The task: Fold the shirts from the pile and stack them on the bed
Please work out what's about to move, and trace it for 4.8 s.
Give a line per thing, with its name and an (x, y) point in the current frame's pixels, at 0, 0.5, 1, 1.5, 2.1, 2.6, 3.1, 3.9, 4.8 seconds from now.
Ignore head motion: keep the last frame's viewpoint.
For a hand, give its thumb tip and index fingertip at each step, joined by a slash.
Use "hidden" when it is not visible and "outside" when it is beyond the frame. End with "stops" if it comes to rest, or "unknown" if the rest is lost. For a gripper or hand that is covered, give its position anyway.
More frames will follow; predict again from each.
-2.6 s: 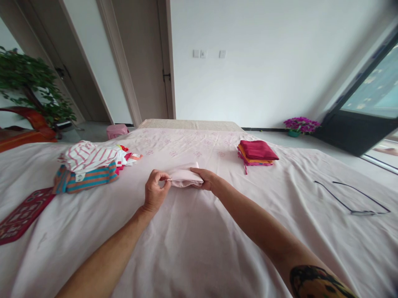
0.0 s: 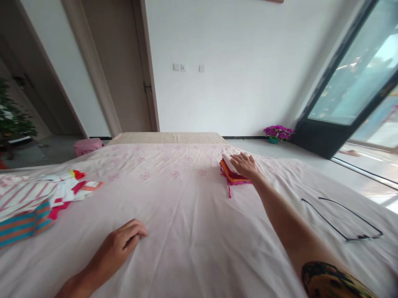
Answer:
white shirt with red stripes: (25, 194) (25, 194) (25, 194) (57, 170) (165, 199) (163, 198) (177, 184) (177, 188) (165, 184)
left hand: (137, 234)/(144, 239) (125, 222)/(135, 216) outside (59, 179)/(64, 168) (140, 218)/(145, 208) (138, 217)/(144, 209) (133, 214)/(137, 202) (135, 206)/(134, 198) (69, 177)/(72, 176)
right hand: (234, 162)/(230, 157) (215, 168)/(211, 163) (190, 203)/(186, 194) (192, 201)/(188, 194) (194, 198)/(192, 193) (172, 232)/(172, 220) unknown

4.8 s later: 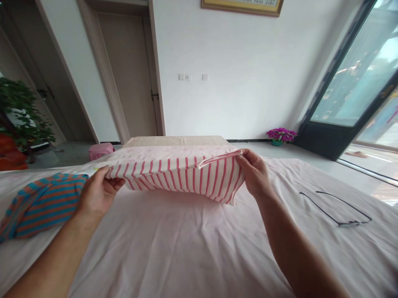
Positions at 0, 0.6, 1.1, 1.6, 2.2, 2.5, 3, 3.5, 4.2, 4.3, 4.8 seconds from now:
white shirt with red stripes: (180, 175) (167, 140) (174, 187) (175, 201) stops
left hand: (112, 168)/(113, 168) (113, 131)/(106, 137) (137, 207)/(131, 201) (138, 196)/(136, 194) (154, 179)/(152, 174) (150, 172)/(147, 172) (161, 172)/(162, 166) (160, 183)/(159, 175) (133, 208)/(136, 195) (134, 222)/(141, 204) (118, 258)/(127, 247)
right hand: (236, 155)/(234, 157) (225, 129)/(224, 130) (226, 190)/(223, 191) (219, 189)/(212, 188) (199, 182)/(202, 173) (198, 182)/(201, 173) (198, 182)/(201, 173) (203, 179)/(206, 171) (210, 187)/(209, 179) (210, 188)/(210, 180) (227, 218)/(222, 214)

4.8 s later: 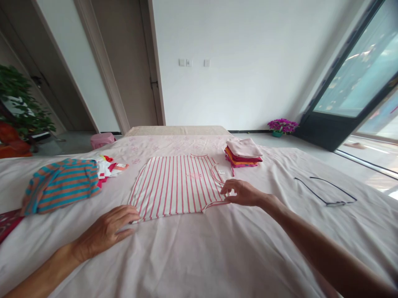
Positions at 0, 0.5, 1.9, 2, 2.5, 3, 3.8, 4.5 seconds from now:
white shirt with red stripes: (177, 185) (179, 175) (181, 184) (181, 185) (181, 184) (178, 188) (180, 189) (181, 190)
left hand: (131, 228)/(139, 221) (137, 183)/(138, 185) (136, 204)/(142, 205) (144, 205)/(147, 206) (165, 198)/(170, 184) (150, 168)/(149, 162) (144, 184)/(148, 181) (146, 190)/(144, 187)
right hand: (227, 198)/(222, 195) (222, 175)/(218, 174) (232, 195)/(224, 196) (226, 196)/(222, 198) (197, 195)/(192, 181) (204, 164)/(201, 160) (220, 172)/(210, 168) (217, 182)/(217, 181)

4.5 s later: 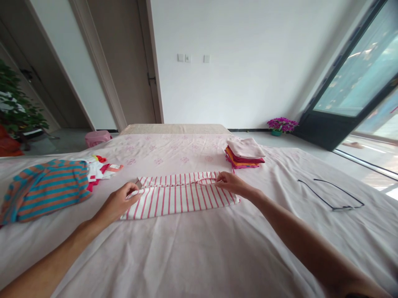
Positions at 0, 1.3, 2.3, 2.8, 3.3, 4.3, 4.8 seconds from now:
left hand: (140, 194)/(139, 191) (148, 194)/(147, 197) (139, 192)/(146, 193) (192, 195)/(194, 183) (193, 194)/(195, 184) (131, 204)/(126, 206) (130, 202)/(130, 197)
right hand: (218, 185)/(217, 183) (200, 187)/(199, 187) (223, 177)/(215, 173) (224, 178)/(219, 175) (216, 174)/(209, 168) (210, 193)/(215, 192) (213, 198)/(219, 200)

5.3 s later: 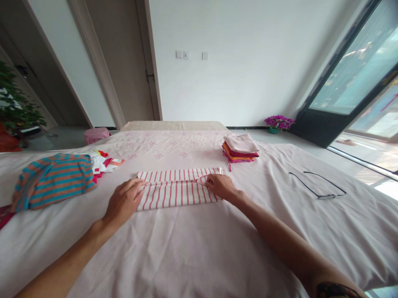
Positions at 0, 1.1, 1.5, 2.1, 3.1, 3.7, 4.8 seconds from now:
left hand: (144, 190)/(148, 183) (148, 180)/(150, 180) (142, 184)/(147, 184) (162, 190)/(169, 190) (178, 178)/(181, 177) (161, 196)/(162, 183) (132, 190)/(141, 189)
right hand: (208, 182)/(210, 184) (197, 177)/(197, 179) (201, 177)/(201, 180) (230, 176)/(219, 168) (213, 172)/(205, 166) (201, 190)/(198, 178) (203, 189)/(199, 177)

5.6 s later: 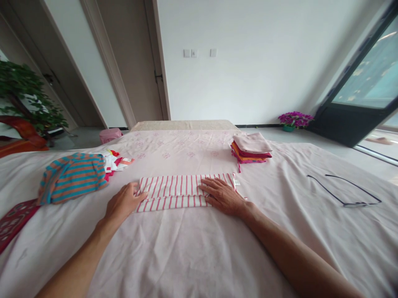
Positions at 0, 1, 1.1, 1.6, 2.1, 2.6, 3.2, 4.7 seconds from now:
white shirt with red stripes: (182, 191) (189, 190) (190, 190) (208, 185) (211, 191) (206, 191) (203, 191) (178, 188)
left hand: (146, 192)/(138, 187) (155, 179)/(155, 176) (158, 178)/(158, 174) (182, 174)/(180, 171) (198, 180)/(199, 176) (198, 193)/(198, 180) (184, 184)/(176, 172) unknown
right hand: (207, 199)/(199, 187) (193, 211)/(188, 194) (193, 208)/(189, 192) (190, 194)/(184, 187) (202, 175)/(199, 179) (210, 182)/(208, 167) (204, 183)/(202, 176) (189, 195)/(183, 191)

